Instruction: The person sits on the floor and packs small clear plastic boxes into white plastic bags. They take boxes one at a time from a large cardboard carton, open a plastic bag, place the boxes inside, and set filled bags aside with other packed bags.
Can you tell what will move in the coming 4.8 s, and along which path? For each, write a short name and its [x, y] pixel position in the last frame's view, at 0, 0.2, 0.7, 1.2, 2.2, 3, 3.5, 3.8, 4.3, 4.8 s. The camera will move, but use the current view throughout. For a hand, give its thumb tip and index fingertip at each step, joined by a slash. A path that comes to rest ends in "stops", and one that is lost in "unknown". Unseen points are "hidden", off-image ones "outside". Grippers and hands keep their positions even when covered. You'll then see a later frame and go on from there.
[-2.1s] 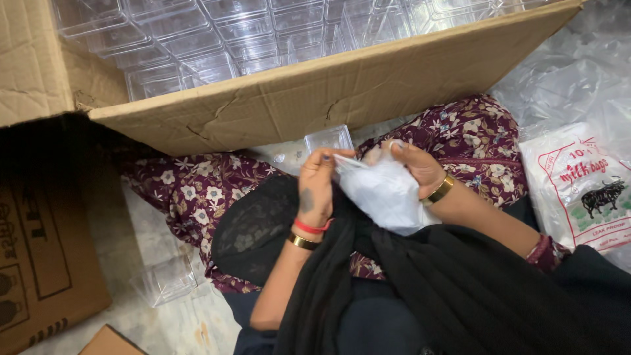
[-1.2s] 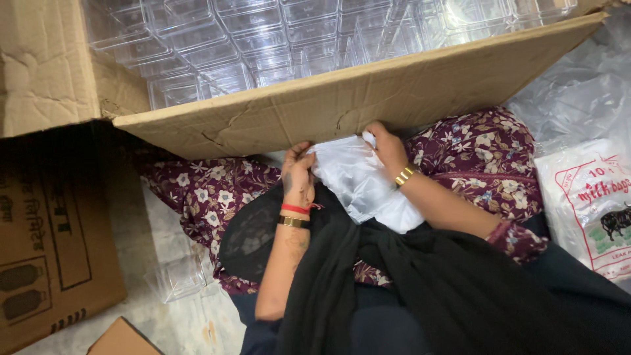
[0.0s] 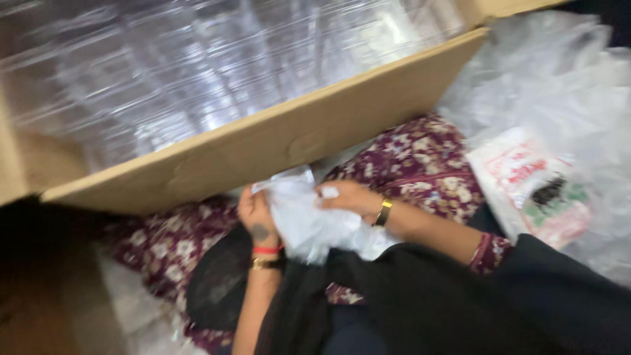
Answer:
bunch of white plastic bags: [350, 232] [388, 225] [459, 192] [348, 217] [349, 216] [350, 224] [338, 213] [342, 222] [335, 215] [335, 251]
thin translucent plastic bag: [299, 215] [327, 196] [474, 106] hidden hidden hidden hidden hidden hidden hidden
thin translucent plastic bag: hidden hidden hidden hidden [321, 201] [306, 206] [304, 194] [298, 201] [301, 192] [348, 215]
small clear plastic box: [293, 189] [321, 181] hidden hidden hidden hidden hidden hidden hidden hidden
small clear plastic box: hidden hidden [292, 180] [292, 180] [292, 180] [292, 180] [292, 180] [292, 180] [296, 185] [351, 206]
left hand: [260, 189]/[264, 185] [266, 187]/[272, 184] [250, 185]/[260, 181] [319, 191]/[301, 173] [301, 183]/[300, 183] [258, 182]/[260, 179] [275, 181]/[271, 174] [273, 183]/[272, 171] [273, 181]/[272, 171] [333, 195]/[343, 201]
right hand: [320, 203]/[314, 198] [361, 190]/[352, 180] [487, 115]/[495, 104] [315, 152]/[309, 164] [319, 174]/[313, 175] [322, 188]/[317, 186] [317, 172]/[314, 164] [320, 173]/[312, 165] [323, 177]/[312, 166] [292, 200]/[290, 193]

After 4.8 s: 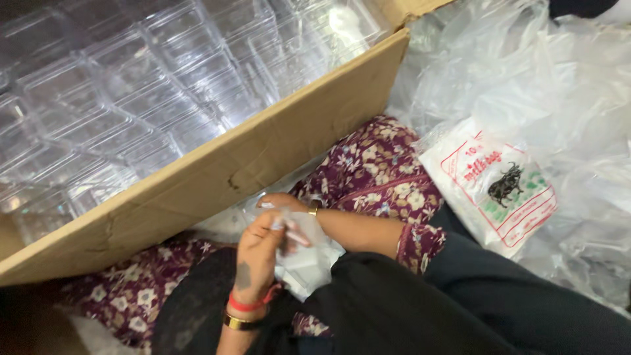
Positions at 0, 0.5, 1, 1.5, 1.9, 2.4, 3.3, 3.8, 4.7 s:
bunch of white plastic bags: [311, 268] [292, 241] [304, 238] [306, 231] [304, 235] [314, 232] [316, 240] [308, 240] [315, 243]
thin translucent plastic bag: [301, 242] [441, 94] hidden hidden hidden hidden hidden hidden hidden
thin translucent plastic bag: hidden hidden hidden hidden [287, 224] [259, 206] [268, 216] [276, 208] [279, 211]
small clear plastic box: [296, 237] [441, 94] hidden hidden hidden hidden hidden hidden hidden
left hand: [282, 223]/[293, 228] [420, 155]/[430, 134] [284, 206]/[270, 194] [265, 200]/[270, 202] [283, 209]/[279, 196] [237, 203]/[240, 202] [237, 206]/[246, 215] [267, 208]/[263, 208] [243, 203]/[254, 205]
right hand: [259, 223]/[257, 216] [268, 209]/[272, 204] [278, 201]/[271, 179] [293, 184]/[286, 176] [290, 186]/[289, 191] [286, 189]/[288, 197] [289, 218]/[301, 212] [284, 200]/[282, 194] [291, 201]/[283, 207]

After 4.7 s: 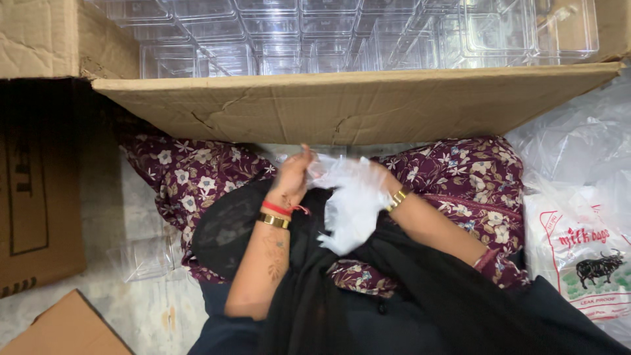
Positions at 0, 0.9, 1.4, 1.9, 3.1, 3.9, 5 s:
bunch of white plastic bags: [350, 217] [346, 209] [341, 189] [350, 201] [332, 232] [347, 221] [343, 221]
thin translucent plastic bag: [335, 173] [344, 153] [341, 156] [340, 150] [518, 164] hidden hidden
small clear plastic box: hidden hidden [337, 162] [338, 163] [511, 144] hidden hidden
small clear plastic box: hidden hidden hidden hidden hidden [474, 42] [454, 32]
left hand: [311, 148]/[320, 155] [295, 144]/[299, 140] [307, 152]/[310, 142] [316, 161]/[323, 148] [482, 171]/[506, 166] [394, 35]/[366, 23] [449, 2]/[435, 11]
right hand: [348, 170]/[338, 170] [353, 147]/[340, 146] [341, 150]/[340, 141] [355, 153]/[349, 147] [323, 182]/[321, 175] [326, 186]/[325, 178] [320, 189]/[318, 180]

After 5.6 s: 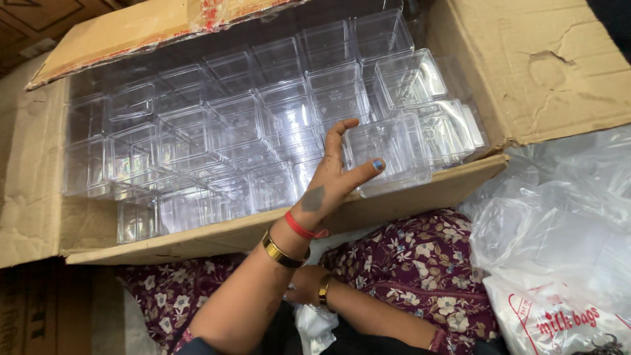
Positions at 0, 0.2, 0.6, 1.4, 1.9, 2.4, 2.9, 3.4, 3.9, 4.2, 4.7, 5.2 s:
bunch of white plastic bags: [315, 325] [316, 325] [334, 308] [345, 309] [340, 313] [333, 317] [332, 319] [336, 318] [336, 317] [336, 313] [349, 303] [340, 303]
small clear plastic box: [386, 153] [384, 168] [285, 283] [297, 265] [297, 265] [297, 265] [297, 265] hidden hidden hidden hidden hidden
small clear plastic box: [439, 131] [439, 131] [439, 131] [439, 131] [439, 131] [439, 131] [439, 131] [436, 126] [438, 133] [430, 132] [271, 266] [290, 267]
left hand: [379, 166]/[355, 120] [379, 190]/[349, 124] [266, 287]/[270, 244] [279, 278]/[264, 256] [371, 172]/[352, 137] [348, 164]/[333, 149] [331, 126]/[326, 106] [406, 120]/[395, 123] [422, 139]/[390, 115] [417, 138]/[392, 96] [258, 276]/[264, 243] [281, 268]/[286, 247]
right hand: [280, 298]/[267, 279] [278, 296]/[265, 272] [310, 277]/[307, 253] [331, 268]/[338, 266] [321, 281]/[326, 273] [317, 283]/[318, 274] [317, 286]/[317, 275] [317, 284]/[307, 272] [309, 279]/[293, 260] [311, 269]/[296, 252] [334, 266]/[328, 254] [320, 267]/[308, 253]

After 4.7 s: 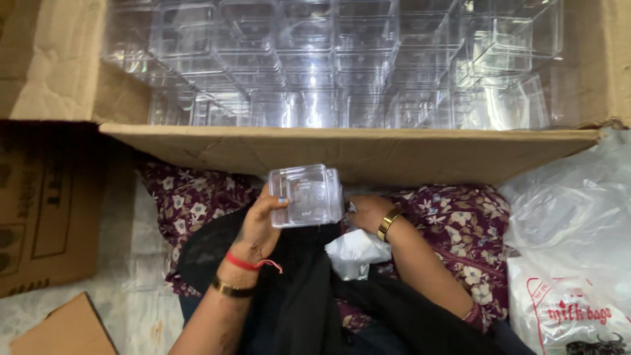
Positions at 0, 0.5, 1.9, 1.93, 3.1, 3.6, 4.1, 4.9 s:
small clear plastic box: [301, 195] [316, 202] [316, 205] [316, 205] [316, 205] [316, 205] hidden hidden
small clear plastic box: hidden hidden [487, 109] [487, 109] [499, 109] [430, 173] [323, 205] [317, 208]
left hand: [286, 201]/[294, 173] [304, 202]/[312, 184] [350, 111]/[346, 98] [351, 114]/[345, 105] [489, 91]/[471, 89] [396, 162]/[390, 119] [299, 191]/[301, 175] [367, 77]/[379, 8]
right hand: [349, 216]/[345, 203] [336, 213]/[327, 197] [344, 213]/[342, 201] [342, 214]/[341, 202] [345, 219]/[346, 217] [340, 206]/[333, 183] [345, 208]/[342, 193] [352, 210]/[352, 205]

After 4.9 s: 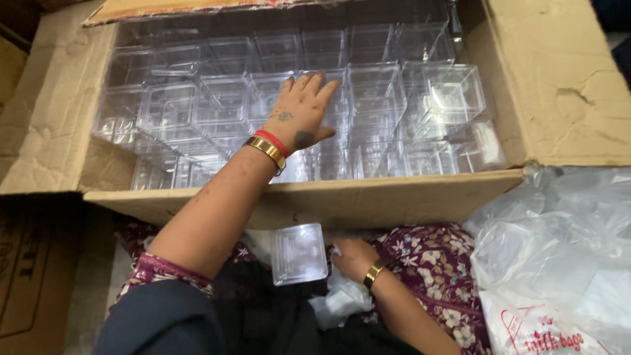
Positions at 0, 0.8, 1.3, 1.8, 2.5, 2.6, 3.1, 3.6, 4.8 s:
bunch of white plastic bags: [340, 300] [344, 296] [340, 298] [340, 301] [337, 305] [336, 304] [342, 302] [339, 301] outside
small clear plastic box: [323, 94] [324, 93] [286, 252] [301, 250] [298, 256] [298, 256] [298, 256] hidden hidden
small clear plastic box: [270, 97] [270, 97] [270, 97] [270, 97] [270, 97] [273, 96] [254, 107] [277, 245] [248, 277]
left hand: [333, 132]/[336, 78] [338, 124]/[334, 82] [298, 281]/[306, 267] [313, 287]/[316, 268] [284, 137]/[287, 85] [282, 139]/[285, 88] [268, 152]/[252, 119] [285, 287]/[296, 267] outside
right hand: [334, 253]/[334, 248] [336, 251]/[336, 245] [326, 255]/[325, 248] [325, 261]/[322, 251] [330, 262]/[324, 252] [324, 263]/[322, 256] [329, 263]/[325, 254] [321, 262]/[317, 256] outside/[408, 328]

